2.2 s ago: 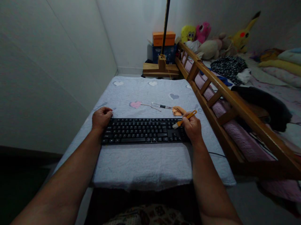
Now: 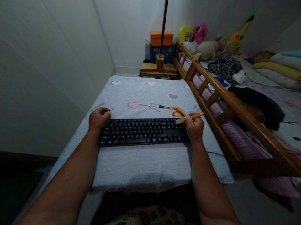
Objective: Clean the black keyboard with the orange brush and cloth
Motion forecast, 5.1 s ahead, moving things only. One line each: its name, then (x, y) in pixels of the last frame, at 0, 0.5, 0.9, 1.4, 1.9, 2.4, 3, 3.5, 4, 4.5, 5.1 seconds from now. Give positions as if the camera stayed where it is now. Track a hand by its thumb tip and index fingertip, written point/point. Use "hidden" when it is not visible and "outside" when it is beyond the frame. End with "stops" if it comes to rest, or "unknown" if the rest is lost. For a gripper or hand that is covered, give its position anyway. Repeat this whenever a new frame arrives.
small orange brush: (190, 118) (185, 119) (190, 118) (181, 117) (183, 117) (187, 117) (185, 117) (187, 116) (170, 114) (163, 115) (168, 114)
right hand: (188, 115)/(186, 117) (184, 117)/(182, 118) (188, 115)/(187, 117) (180, 115)/(179, 117) (180, 115)/(180, 117) (185, 115)/(184, 116) (183, 116)/(182, 117) (185, 114)/(183, 115) (165, 111)/(167, 113) (160, 113)/(161, 116) (165, 112)/(165, 115)

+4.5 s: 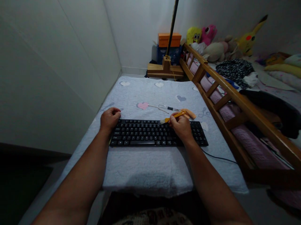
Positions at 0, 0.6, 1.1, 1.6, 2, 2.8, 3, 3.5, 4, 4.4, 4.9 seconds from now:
small orange brush: (173, 117) (178, 117) (179, 118) (187, 116) (175, 119) (188, 116) (185, 117) (176, 121) (180, 119) (175, 121) (183, 120)
right hand: (170, 115)/(170, 118) (175, 114)/(175, 117) (177, 117)/(176, 119) (184, 115)/(183, 115) (172, 117)/(172, 119) (185, 114)/(185, 115) (181, 114)/(182, 117) (172, 119)/(174, 121) (176, 117)/(178, 119) (171, 120)/(171, 122) (181, 117)/(180, 120)

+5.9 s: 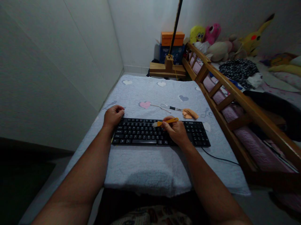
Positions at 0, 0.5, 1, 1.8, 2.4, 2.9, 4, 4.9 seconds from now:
small orange brush: (166, 122) (168, 122) (175, 121) (188, 119) (171, 116) (158, 116) (163, 116) (159, 119)
right hand: (163, 122)/(162, 123) (165, 121)/(165, 122) (173, 120)/(172, 122) (187, 117)/(184, 119) (167, 115)/(167, 117) (153, 114)/(155, 116) (161, 115)/(161, 116) (155, 118)/(156, 119)

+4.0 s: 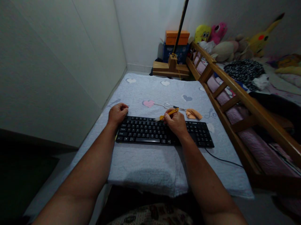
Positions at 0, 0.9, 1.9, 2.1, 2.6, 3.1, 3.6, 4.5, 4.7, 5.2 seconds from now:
small orange brush: (166, 115) (163, 118) (172, 118) (178, 118) (177, 119) (189, 119) (187, 119) (168, 123) stops
right hand: (165, 114)/(164, 116) (159, 117)/(160, 118) (172, 117)/(170, 119) (177, 117)/(176, 119) (174, 118)/(173, 120) (188, 118)/(187, 117) (185, 118)/(184, 119) (165, 122)/(166, 124) (168, 121)/(170, 124) (167, 122)/(169, 124)

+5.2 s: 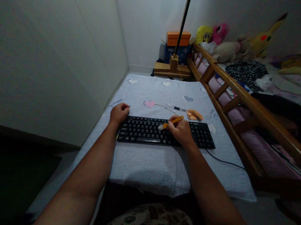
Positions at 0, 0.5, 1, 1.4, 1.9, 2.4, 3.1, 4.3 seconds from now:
small orange brush: (171, 123) (172, 123) (182, 122) (178, 121) (188, 121) (189, 121) (174, 122) (165, 125)
right hand: (168, 122)/(169, 124) (169, 123)/(169, 123) (180, 121)/(180, 120) (176, 121)/(175, 121) (186, 120)/(186, 120) (187, 120)/(186, 121) (169, 122)/(171, 123) (161, 125)/(163, 126)

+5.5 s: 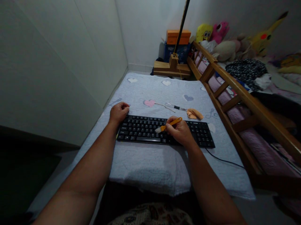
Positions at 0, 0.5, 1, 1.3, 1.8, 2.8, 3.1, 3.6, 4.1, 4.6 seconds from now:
small orange brush: (168, 125) (182, 125) (182, 126) (188, 126) (195, 125) (196, 124) (191, 127) (195, 127) (193, 128) (184, 129)
right hand: (166, 125)/(166, 127) (178, 126)/(180, 126) (178, 126)/(179, 128) (185, 126)/(186, 128) (190, 124)/(191, 125) (192, 124)/(192, 123) (186, 126)/(187, 126) (191, 128)/(191, 126) (190, 128)/(190, 127) (178, 130)/(182, 130)

